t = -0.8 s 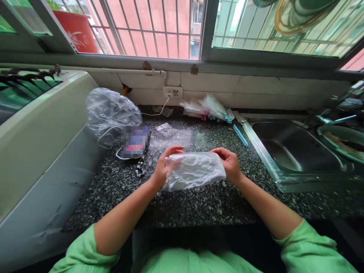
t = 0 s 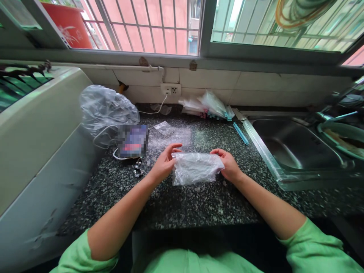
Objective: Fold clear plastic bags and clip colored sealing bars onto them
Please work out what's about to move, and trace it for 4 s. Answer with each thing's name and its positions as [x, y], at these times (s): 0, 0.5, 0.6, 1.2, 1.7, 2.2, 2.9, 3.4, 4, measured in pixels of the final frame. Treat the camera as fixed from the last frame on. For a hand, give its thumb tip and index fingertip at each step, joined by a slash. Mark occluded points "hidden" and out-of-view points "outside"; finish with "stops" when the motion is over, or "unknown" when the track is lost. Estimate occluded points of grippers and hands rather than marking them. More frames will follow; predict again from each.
clear plastic bag: [196, 168] [194, 161] [194, 159] [196, 158] [195, 166] [195, 167] [183, 178] [185, 172] [187, 176]
left hand: [181, 159]/[183, 146] [181, 155]/[180, 156] [179, 152]/[181, 152] [186, 162]/[188, 150] [179, 160]/[184, 159] [174, 155]/[182, 152] [182, 152]/[181, 156] [178, 149]/[178, 154] [183, 152]/[182, 157]
right hand: [211, 157]/[211, 154] [210, 156]/[213, 162] [209, 157]/[213, 162] [210, 155]/[212, 154] [212, 152]/[212, 152] [210, 157]/[212, 158] [192, 161]/[196, 164] [191, 176]/[197, 176] [196, 165]/[198, 162]

